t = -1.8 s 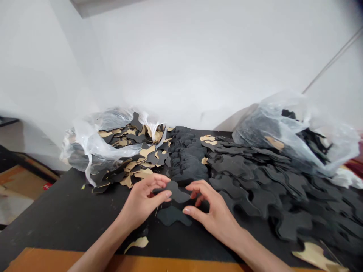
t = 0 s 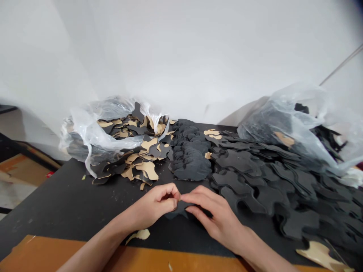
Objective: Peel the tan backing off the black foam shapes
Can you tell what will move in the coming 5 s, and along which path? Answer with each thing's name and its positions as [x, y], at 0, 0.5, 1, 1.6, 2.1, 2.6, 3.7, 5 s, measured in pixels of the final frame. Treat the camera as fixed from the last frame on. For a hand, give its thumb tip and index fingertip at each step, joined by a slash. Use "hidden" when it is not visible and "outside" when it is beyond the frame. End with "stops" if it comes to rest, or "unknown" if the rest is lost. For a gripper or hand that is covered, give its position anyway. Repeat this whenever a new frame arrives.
black foam shape: [179, 209] [183, 199] [189, 206] [183, 206] [182, 208] [180, 204] stops
tan backing paper: hidden [183, 198] [185, 208] [187, 220] [182, 220] [180, 217] [178, 217] [177, 215]
left hand: [176, 203]/[175, 205] [181, 194]/[177, 198] [166, 208]/[174, 209] [173, 219]/[180, 213] [169, 214]/[180, 210] [168, 212]/[181, 208] [167, 210]/[181, 206] [163, 209]/[179, 205]
right hand: [192, 207]/[181, 198] [201, 203]/[195, 209] [198, 197]/[202, 196] [186, 205]/[189, 194] [188, 215]/[187, 208] [191, 216]/[181, 212] [189, 215]/[180, 206] [192, 211]/[187, 215]

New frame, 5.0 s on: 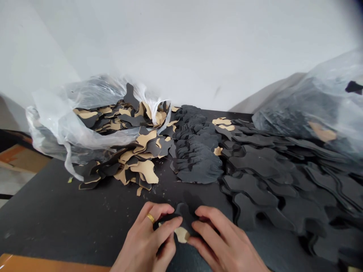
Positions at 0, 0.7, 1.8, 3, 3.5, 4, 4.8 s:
black foam shape: [183, 217] [185, 217] [188, 217] [181, 244] [179, 252] [179, 251] [182, 252]
tan backing paper: [181, 234] [183, 231] [186, 219] [183, 270] outside stops
left hand: [164, 226]/[183, 221] [164, 225]/[182, 219] [166, 220]/[183, 216] [159, 267]/[178, 266] [158, 270]/[173, 271] outside/[175, 271] [161, 270]/outside
right hand: [200, 234]/[193, 232] [203, 234]/[194, 229] [210, 245]/[196, 229] [206, 268]/[192, 258] outside/[189, 263] outside/[189, 262] outside/[187, 261]

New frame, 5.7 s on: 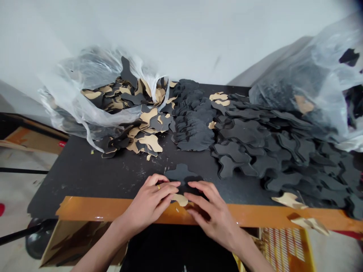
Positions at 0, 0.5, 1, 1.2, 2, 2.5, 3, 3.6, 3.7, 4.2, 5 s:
black foam shape: [183, 189] [175, 195] [181, 192] [182, 192] hidden hidden hidden hidden hidden hidden hidden
tan backing paper: [180, 199] [172, 208] [182, 215] [186, 218] [206, 233] stops
black foam shape with tan backing: hidden hidden hidden hidden hidden [149, 142] [183, 177] [184, 209] [184, 211] [182, 216] [181, 214]
left hand: [171, 195]/[179, 193] [173, 200]/[180, 191] [172, 202]/[179, 199] [169, 199]/[176, 199] [153, 170]/[163, 166] [159, 144]/[160, 144] [171, 174]/[167, 165] [181, 201]/[181, 205] [181, 204]/[181, 207] [177, 209]/[180, 213] [177, 209]/[180, 212]
right hand: [193, 204]/[185, 196] [188, 207]/[181, 210] [193, 221]/[188, 203] [197, 215]/[193, 205] [251, 170]/[255, 162] [187, 188]/[180, 180] [192, 179]/[189, 175] [189, 200]/[191, 207] [189, 202]/[191, 209] [188, 205]/[188, 212] [190, 205]/[184, 209]

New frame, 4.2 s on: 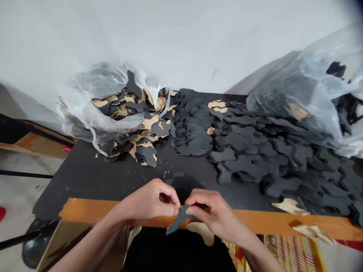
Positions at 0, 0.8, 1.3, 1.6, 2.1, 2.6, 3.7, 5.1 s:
black foam shape with tan backing: [180, 218] [180, 216] [184, 209] [188, 210] [191, 208] [182, 199] [182, 202] [183, 188]
left hand: [176, 211]/[179, 215] [176, 211]/[179, 215] [178, 209]/[179, 212] [178, 210]/[178, 213] [178, 208]/[180, 212] [180, 198]/[181, 187] [179, 197]/[178, 198] [173, 189]/[171, 196]
right hand: [187, 207]/[186, 214] [188, 207]/[183, 212] [197, 209]/[184, 208] [195, 215]/[190, 204] [200, 208]/[197, 196] [190, 200]/[189, 203] [188, 197]/[187, 203] [190, 182]/[193, 191]

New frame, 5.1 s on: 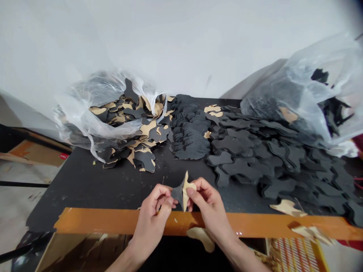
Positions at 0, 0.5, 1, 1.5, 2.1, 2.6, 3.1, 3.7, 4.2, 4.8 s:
black foam shape with tan backing: [182, 193] [175, 215] [178, 196] [178, 192] [182, 205] [177, 207] [178, 190] [179, 185] stops
left hand: [171, 195]/[170, 202] [164, 226]/[166, 211] [171, 201]/[169, 197] [175, 211]/[174, 197] [171, 209]/[178, 209] [172, 207]/[173, 202] [168, 191]/[174, 192] [170, 193]/[176, 184] stops
right hand: [188, 187]/[192, 196] [186, 198]/[196, 202] [187, 200]/[184, 188] [186, 204]/[183, 197] [195, 211]/[181, 205] [188, 209]/[186, 213] [185, 190]/[186, 188] [183, 192]/[184, 188] [183, 193]/[179, 182] [184, 192]/[179, 182]

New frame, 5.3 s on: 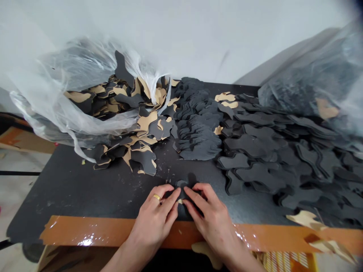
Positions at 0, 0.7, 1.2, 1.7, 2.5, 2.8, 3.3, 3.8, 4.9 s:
left hand: [173, 201]/[181, 190] [173, 201]/[180, 192] [173, 200]/[180, 192] [180, 200]/[185, 196] [175, 201]/[184, 192] [178, 200]/[186, 191] [181, 198]/[188, 189] [179, 198]/[189, 191] [177, 193]/[187, 195]
right hand: [189, 201]/[184, 188] [190, 200]/[184, 189] [189, 200]/[183, 189] [195, 203]/[192, 191] [199, 204]/[192, 196] [201, 204]/[191, 198] [201, 205]/[190, 199] [201, 206]/[189, 200] [194, 207]/[182, 200]

